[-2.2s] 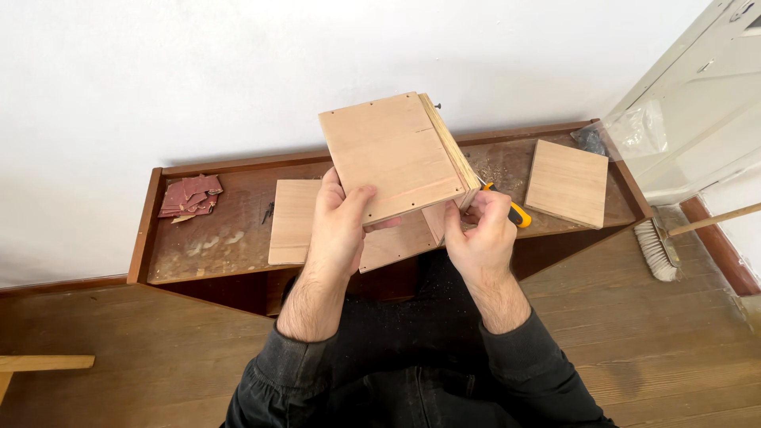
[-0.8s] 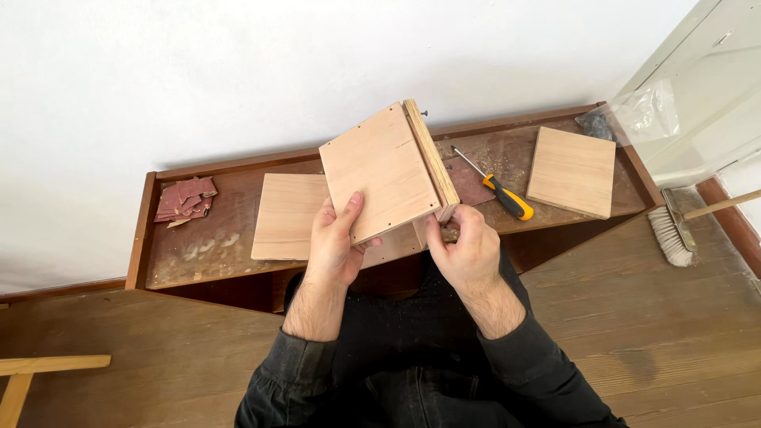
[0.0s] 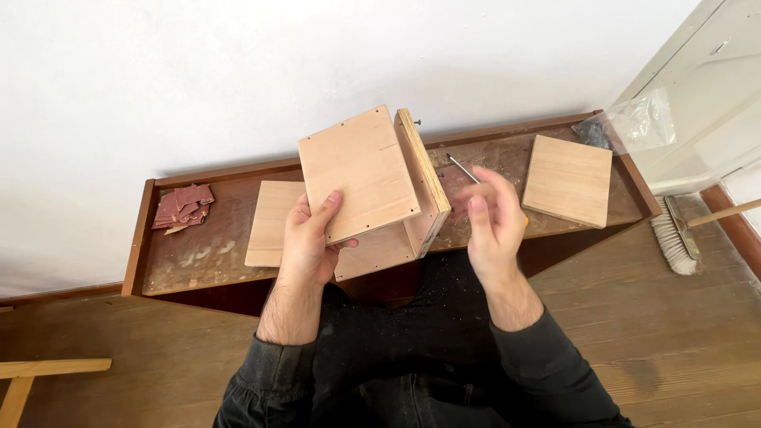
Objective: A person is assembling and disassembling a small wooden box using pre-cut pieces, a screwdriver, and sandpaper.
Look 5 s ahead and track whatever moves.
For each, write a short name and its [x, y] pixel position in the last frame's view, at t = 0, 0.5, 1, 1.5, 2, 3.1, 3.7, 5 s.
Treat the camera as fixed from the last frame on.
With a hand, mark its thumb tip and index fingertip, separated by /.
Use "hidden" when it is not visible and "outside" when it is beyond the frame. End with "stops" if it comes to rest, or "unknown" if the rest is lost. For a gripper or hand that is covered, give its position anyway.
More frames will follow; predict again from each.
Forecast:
yellow and black screwdriver: [477, 181] [477, 181] [477, 181] [477, 181] [477, 181] hidden [489, 194] [515, 158]
left hand: [334, 190]/[335, 189] [345, 193]/[347, 193] [348, 198]/[350, 197] [344, 195]/[345, 196] [340, 186]/[336, 188] [351, 184]/[335, 178] [347, 186]/[331, 179] [346, 189]/[332, 174]
right hand: [480, 198]/[476, 172] [434, 187]/[431, 156] [432, 189]/[429, 158] [431, 189]/[428, 158] [428, 189]/[426, 158] [460, 177]/[447, 161] [487, 208]/[501, 195] [530, 163]/[531, 143]

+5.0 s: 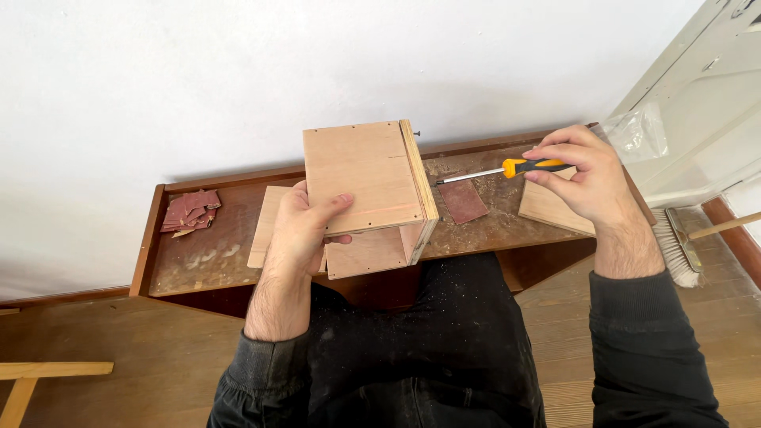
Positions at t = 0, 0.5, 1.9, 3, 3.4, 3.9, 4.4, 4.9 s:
right hand: [527, 174]/[527, 154] [527, 175]/[528, 155] [554, 159]/[553, 145] [549, 186]/[551, 160] [559, 166]/[540, 157] [556, 168]/[541, 159] [552, 155]/[553, 194] [545, 183]/[545, 164]

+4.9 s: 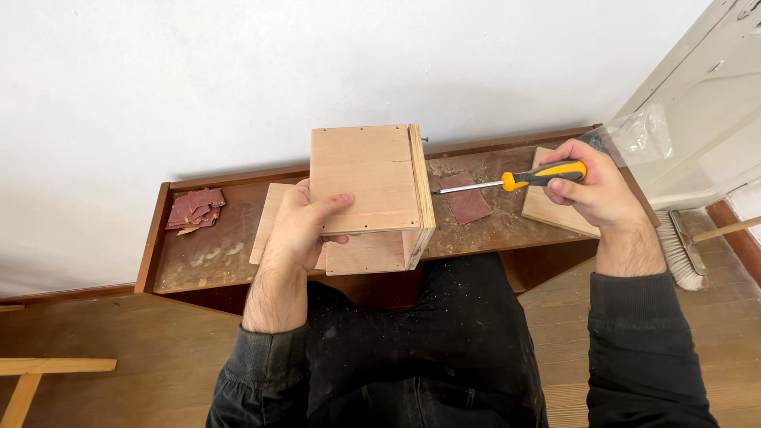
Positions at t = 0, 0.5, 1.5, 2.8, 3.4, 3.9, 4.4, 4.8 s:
yellow and black screwdriver: [512, 181] [515, 183] [513, 190] [514, 194] [516, 193] [520, 186] [510, 151] [509, 150]
right hand: [550, 184]/[550, 164] [550, 193]/[548, 172] [555, 169]/[549, 191] [556, 182]/[558, 203] [546, 185]/[548, 192] [555, 175]/[553, 183] [537, 160]/[536, 147] [536, 158]/[536, 142]

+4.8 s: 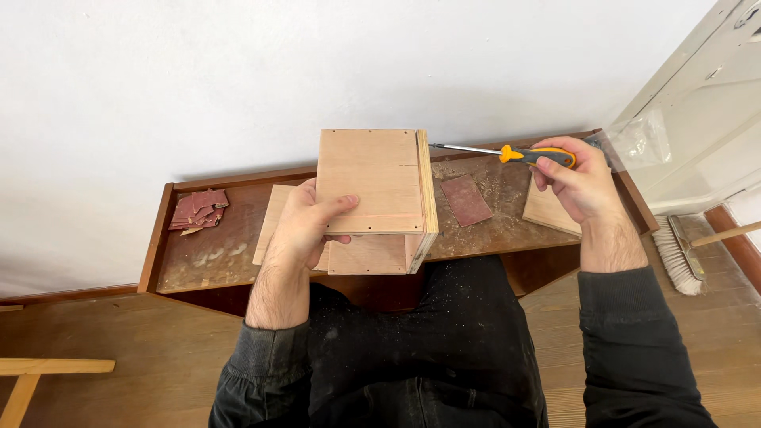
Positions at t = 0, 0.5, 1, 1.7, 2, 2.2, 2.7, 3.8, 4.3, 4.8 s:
left hand: [358, 195]/[347, 185] [358, 195]/[347, 186] [357, 194]/[346, 186] [355, 199]/[347, 184] [352, 199]/[346, 182] [360, 203]/[341, 172] [359, 155]/[348, 158] [355, 160]/[340, 159] stops
right hand: [537, 161]/[537, 146] [536, 162]/[537, 145] [535, 159]/[538, 142] [553, 133]/[560, 163] [541, 160]/[543, 144] [541, 158]/[541, 142] [543, 158]/[539, 138] [542, 155]/[538, 139] [550, 141]/[532, 154] [543, 141]/[534, 170]

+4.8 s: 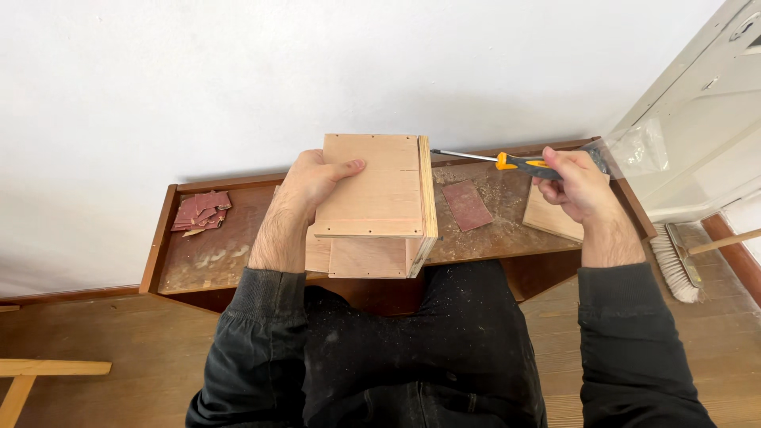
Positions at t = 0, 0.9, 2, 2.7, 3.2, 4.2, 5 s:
right hand: [545, 147]/[536, 175] [557, 150]/[541, 147] [541, 177]/[545, 162] [536, 179]/[541, 161] [545, 166]/[536, 167] [541, 158]/[538, 165] [550, 155]/[540, 181]

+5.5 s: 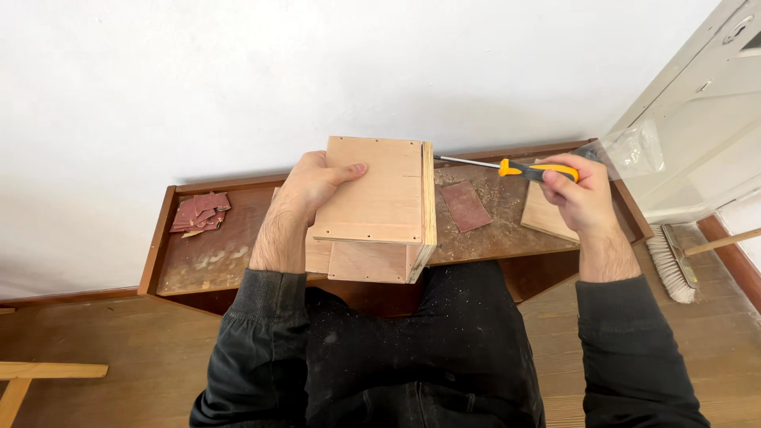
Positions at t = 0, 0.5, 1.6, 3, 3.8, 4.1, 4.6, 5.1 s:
square plywood panel with drilled holes: [371, 188] [369, 189] [367, 189] [373, 190] [371, 189] [371, 189] [377, 189] [425, 184]
yellow and black screwdriver: [509, 168] [507, 169] [504, 165] [511, 166] [527, 173] [504, 202] [492, 214] [528, 230]
left hand: [365, 167]/[349, 164] [363, 168]/[348, 165] [362, 169]/[349, 168] [366, 167]/[351, 165] [353, 167]/[354, 169] [340, 183]/[347, 184] [346, 205]/[353, 199] [400, 192]/[401, 192]
right hand: [542, 171]/[538, 157] [531, 182]/[538, 161] [536, 167]/[529, 177] [539, 161]/[537, 167] [551, 173]/[552, 175] [513, 212]/[524, 202] [503, 229]/[512, 215] [435, 252]/[464, 190]

